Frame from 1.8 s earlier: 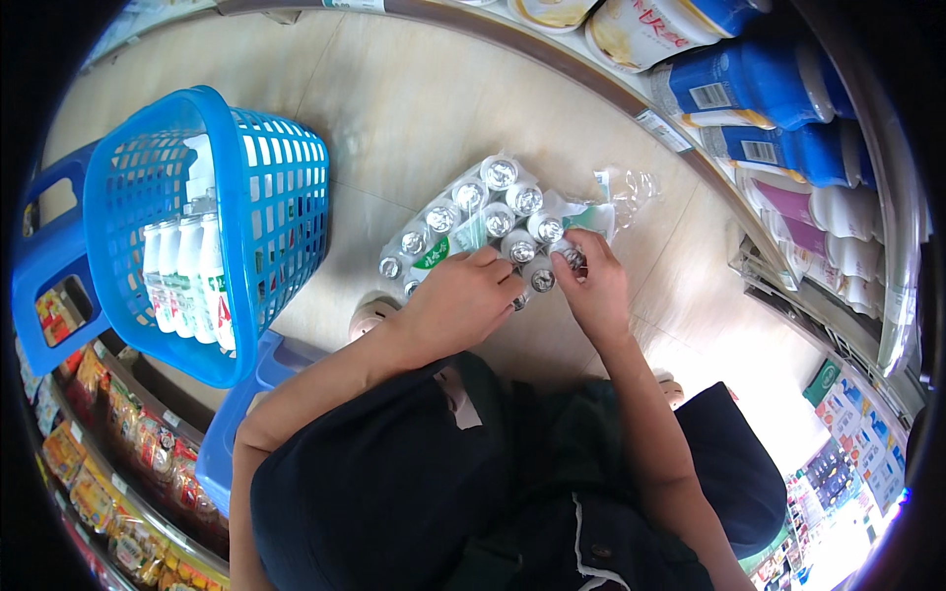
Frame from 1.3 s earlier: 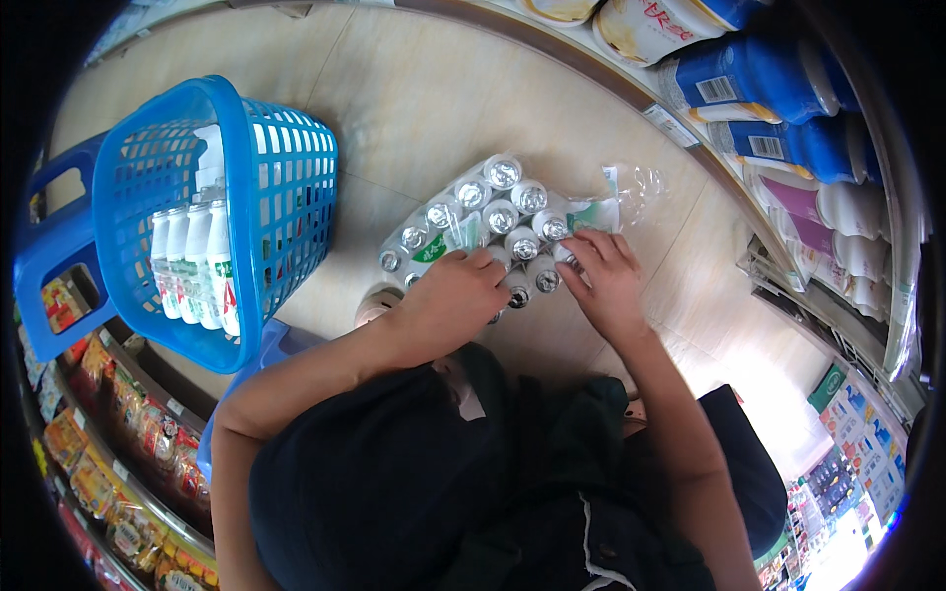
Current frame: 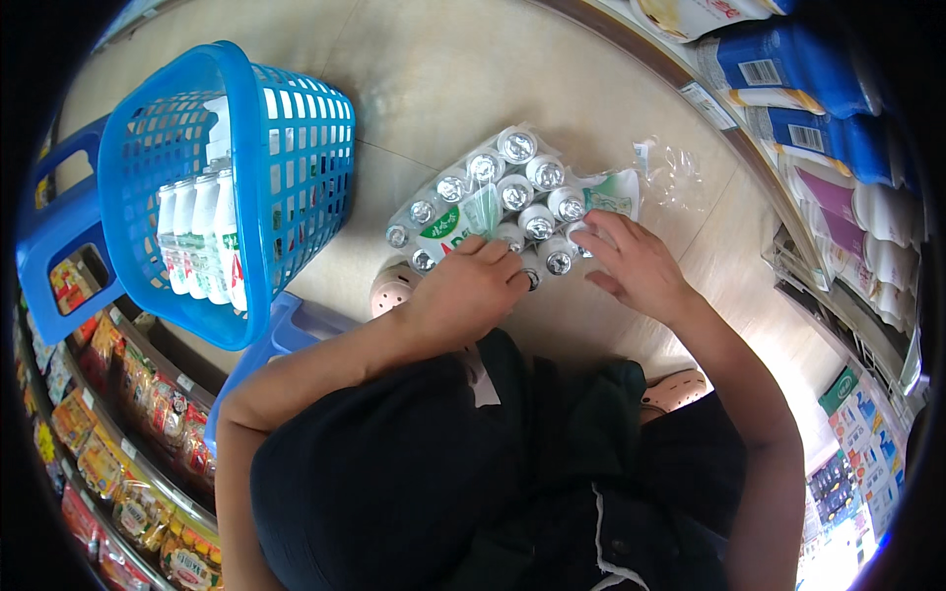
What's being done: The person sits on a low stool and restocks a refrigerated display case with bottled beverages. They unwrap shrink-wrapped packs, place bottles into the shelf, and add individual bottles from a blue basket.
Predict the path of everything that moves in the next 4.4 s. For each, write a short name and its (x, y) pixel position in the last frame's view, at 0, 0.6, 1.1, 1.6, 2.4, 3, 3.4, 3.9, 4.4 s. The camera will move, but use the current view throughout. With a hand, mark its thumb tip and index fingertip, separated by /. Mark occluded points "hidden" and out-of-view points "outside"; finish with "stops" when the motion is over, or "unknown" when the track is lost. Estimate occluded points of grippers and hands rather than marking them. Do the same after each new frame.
five-pack of white AD milk bottles: (556, 262) (534, 259) (554, 236) (693, 198) (890, 442) hidden (696, 378) (726, 368) (726, 365)
five-pack of white AD milk bottles: (510, 235) (510, 235) (514, 208) (455, 180) hidden hidden hidden hidden hidden
five-pack of white AD milk bottles: (500, 201) (500, 201) (479, 186) (426, 162) hidden hidden hidden hidden hidden
clear and green shrink-wrapped bottle case: (473, 219) (463, 219) (445, 204) (439, 177) (744, 197) stops
left hand: (498, 302)/(510, 293) (493, 307)/(501, 300) (452, 282)/(462, 279) (456, 276)/(453, 272) (831, 391)/(900, 329) unknown
right hand: (595, 275)/(579, 238) (592, 249)/(578, 223) (615, 232)/(605, 198) (728, 239)/(734, 236) unknown

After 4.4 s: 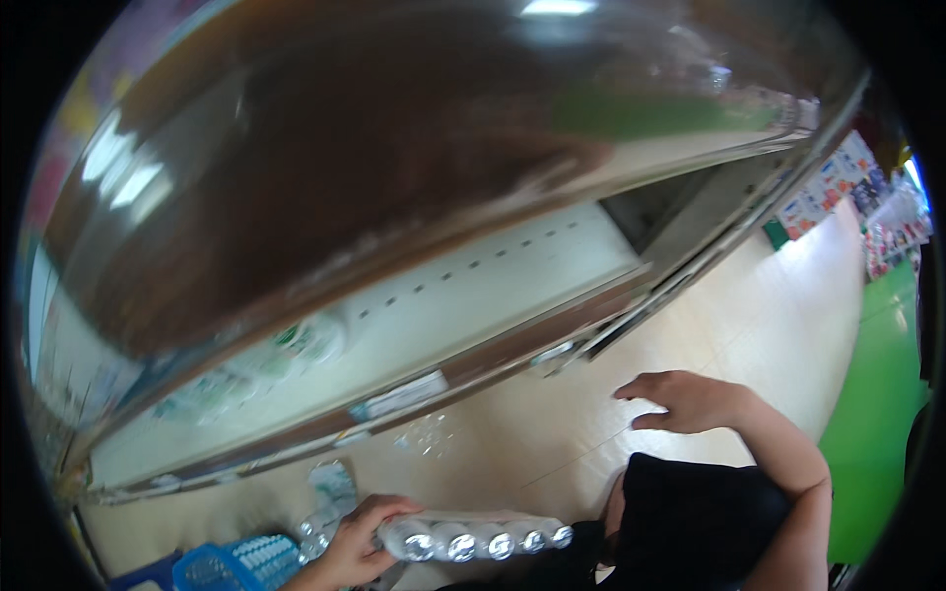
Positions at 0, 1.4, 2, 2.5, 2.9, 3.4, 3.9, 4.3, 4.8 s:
five-pack of white AD milk bottles: (476, 538) (457, 553) (529, 251) (469, 193) (471, 185) (453, 214) stops
five-pack of white AD milk bottles: hidden hidden hidden hidden hidden hidden (361, 528) (377, 518) (343, 505)
clear and green shrink-wrapped bottle case: (325, 514) (325, 514) (325, 514) (325, 514) (325, 514) (325, 514) (368, 550) stops
left hand: (410, 551)/(410, 510) (376, 558)/(360, 523) (417, 360)/(340, 283) (387, 207)/(342, 166) (398, 188)/(338, 157) (311, 487)/(302, 454) (332, 548)/(300, 537) (365, 550)/(317, 533) (365, 551)/(318, 535)
right hand: (632, 427)/(618, 395) (708, 416)/(714, 355) (632, 254)/(659, 163) (543, 155)/(561, 116) (542, 148)/(559, 113) (565, 389)/(529, 306) (323, 527)/(319, 500) (334, 519)/(334, 491) (328, 506)/(312, 481)

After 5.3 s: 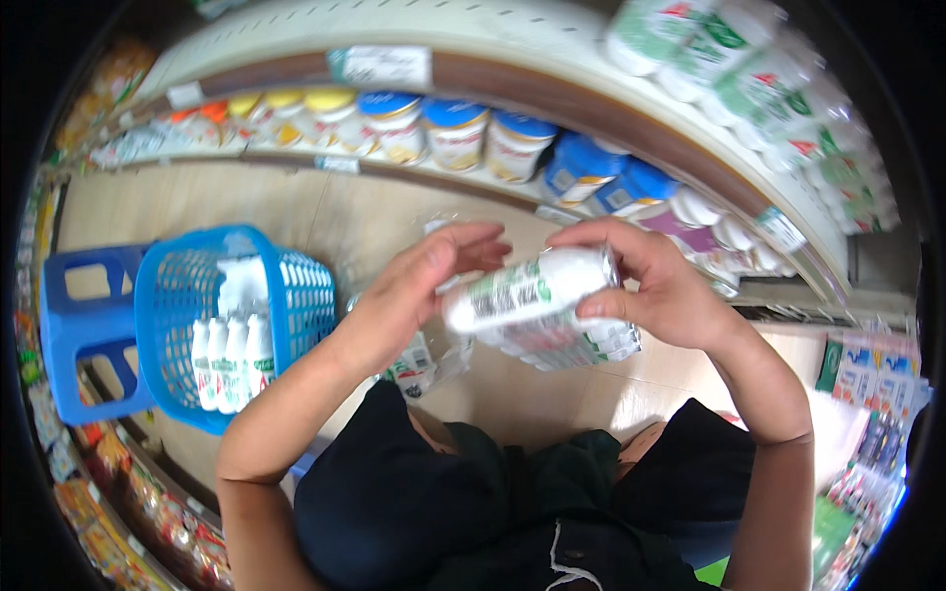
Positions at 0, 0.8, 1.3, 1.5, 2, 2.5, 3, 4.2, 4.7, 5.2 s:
five-pack of white AD milk bottles: (857, 189) (857, 189) hidden hidden hidden hidden hidden hidden (778, 126) (796, 157)
five-pack of white AD milk bottles: (550, 310) (807, 323) (849, 229) (849, 220) (832, 204) (830, 194) (826, 185) (832, 359) (821, 342) (828, 332)
left hand: (453, 243)/(496, 229) (769, 278)/(749, 197) (855, 234)/(843, 174) (850, 217)/(840, 164) (806, 184)/(802, 143) (819, 174)/(812, 140) (816, 160)/(809, 112) (815, 144)/(822, 117) (787, 73)/(781, 48) (799, 70)/(783, 47)
right hand: (575, 314)/(552, 242) (871, 383)/(882, 319) (855, 286)/(861, 264) (859, 272)/(865, 255) (852, 253)/(855, 235) (856, 244)/(855, 228) (852, 227)/(852, 214) (869, 401)/(897, 379) (836, 378)/(876, 351) (829, 377)/(871, 341)

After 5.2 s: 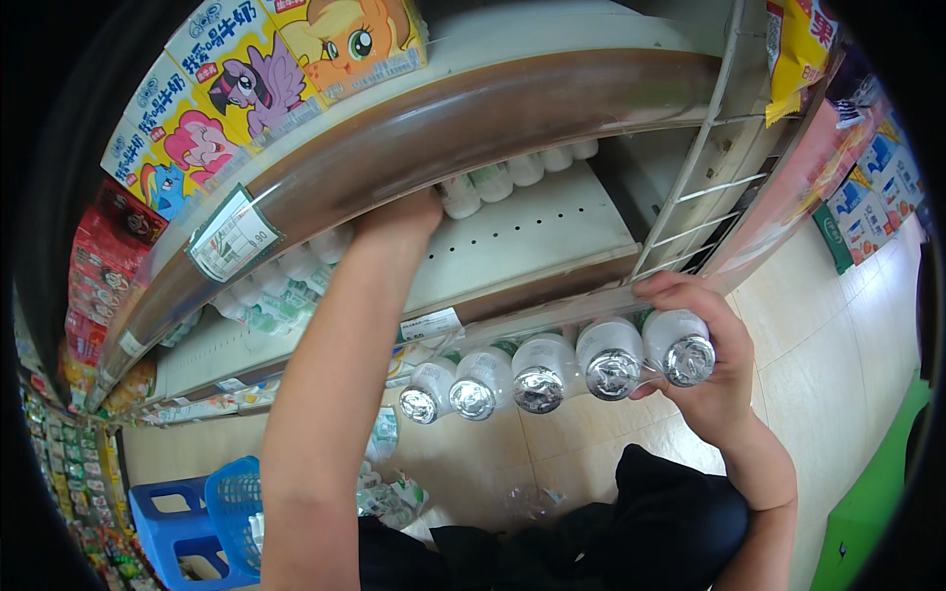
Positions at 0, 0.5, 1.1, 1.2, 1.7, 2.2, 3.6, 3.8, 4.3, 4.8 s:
five-pack of white AD milk bottles: (520, 170) hidden hidden hidden (532, 139) stops
five-pack of white AD milk bottles: (544, 362) (555, 349) (561, 380) (555, 384) (565, 410) (494, 413) (449, 199) stops
small red drink carton: (714, 431) (714, 431) (714, 431) (714, 431) (714, 431) (714, 431) (703, 425) (656, 413) (532, 354) (547, 202)
left hand: (412, 127)/(406, 114) (412, 121)/(405, 111) (503, 309)/(545, 203) (535, 228)/(620, 119) (486, 472)/(514, 385) (458, 474)/(452, 428) (407, 267)/(367, 246) (444, 373)/(370, 340) (585, 457)/(510, 364) (542, 234)/(530, 210)
right hand: (621, 391)/(649, 299) (636, 384)/(659, 294) (635, 399)/(650, 315) (633, 403)/(647, 316) (639, 416)/(643, 336) (563, 405)/(556, 345) (707, 441)/(713, 428) (675, 440)/(664, 397) (564, 444)/(572, 359) (603, 414)/(587, 367)

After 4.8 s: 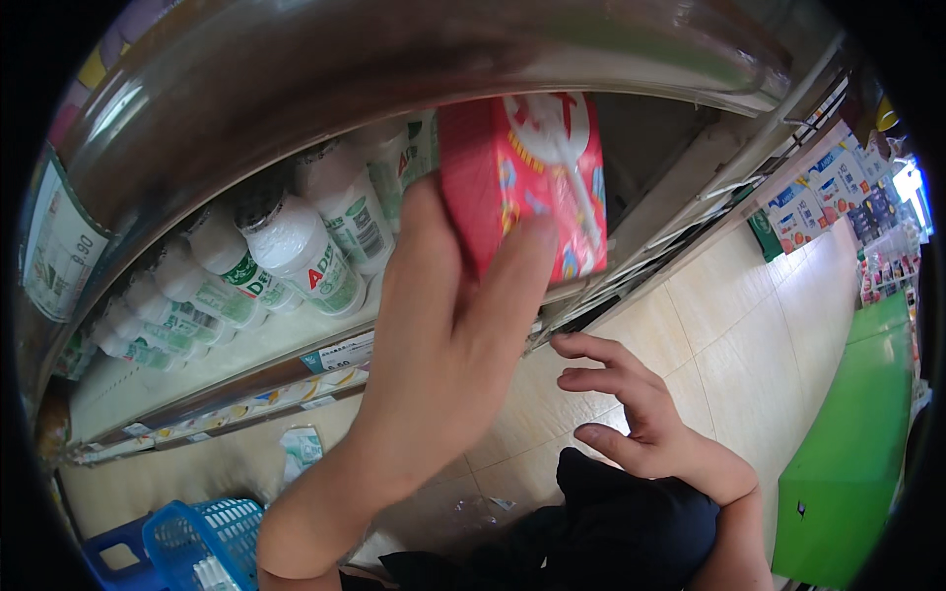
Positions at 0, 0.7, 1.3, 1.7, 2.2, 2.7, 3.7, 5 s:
five-pack of white AD milk bottles: (372, 185) (372, 185) (372, 185) (372, 185) (372, 185) (372, 185) (372, 185) (423, 153)
small red drink carton: (525, 185) (600, 155) (602, 187) (602, 206) (593, 204) (541, 342) (637, 437) (637, 437)
left hand: (530, 227)/(495, 194) (595, 187)/(569, 128) (580, 142)/(545, 130) (606, 132)/(573, 117) (497, 165)/(521, 208) (430, 334)/(499, 325) (482, 424)/(504, 393) (367, 163)/(347, 115)
right hand: (578, 434)/(560, 386) (568, 421)/(548, 376) (577, 414)/(561, 368) (586, 415)/(572, 369) unknown

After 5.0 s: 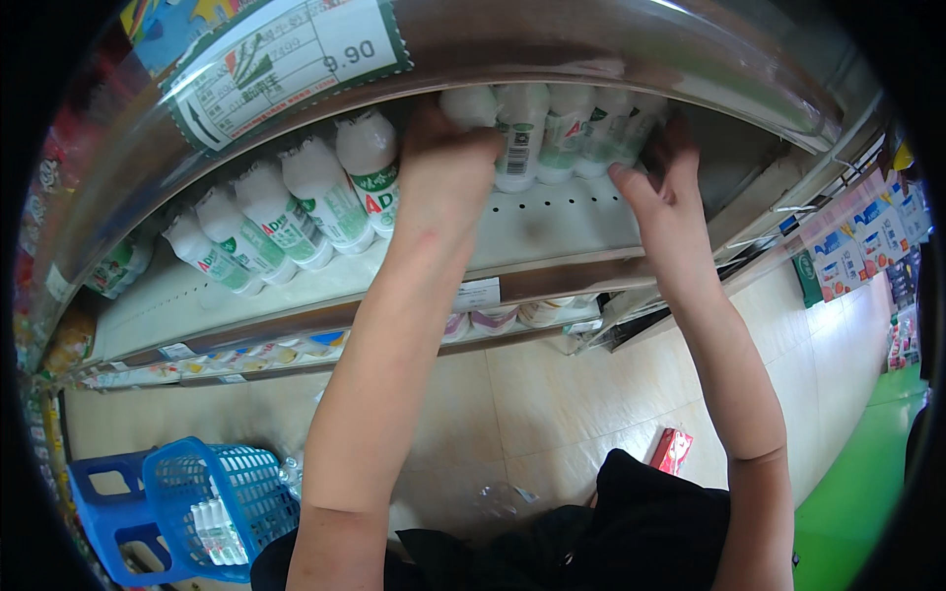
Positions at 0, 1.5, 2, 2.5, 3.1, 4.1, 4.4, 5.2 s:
five-pack of white AD milk bottles: (559, 136) (589, 128) (589, 128) (589, 128) (589, 128) (589, 128) (589, 128) hidden
five-pack of white AD milk bottles: hidden hidden (329, 497) (344, 482) (320, 466) (307, 456) (315, 469) (596, 183)
clear and green shrink-wrapped bottle case: (293, 473) (293, 473) (326, 480) (341, 473) (342, 478) (258, 459) stops
left hand: (503, 134)/(489, 88) (328, 390)/(329, 385) (307, 477)/(286, 460) (342, 480)/(311, 458) (345, 490)/(322, 466) (308, 495)/(296, 485) (308, 483)/(265, 453) (503, 211)/(481, 161)
right hand: (615, 167)/(655, 114) (521, 422)/(521, 420) (350, 453)/(334, 423) (333, 450)/(334, 424) (347, 437)/(348, 420) (338, 391)/(352, 384) (470, 394)/(486, 313) (699, 189)/(683, 190)

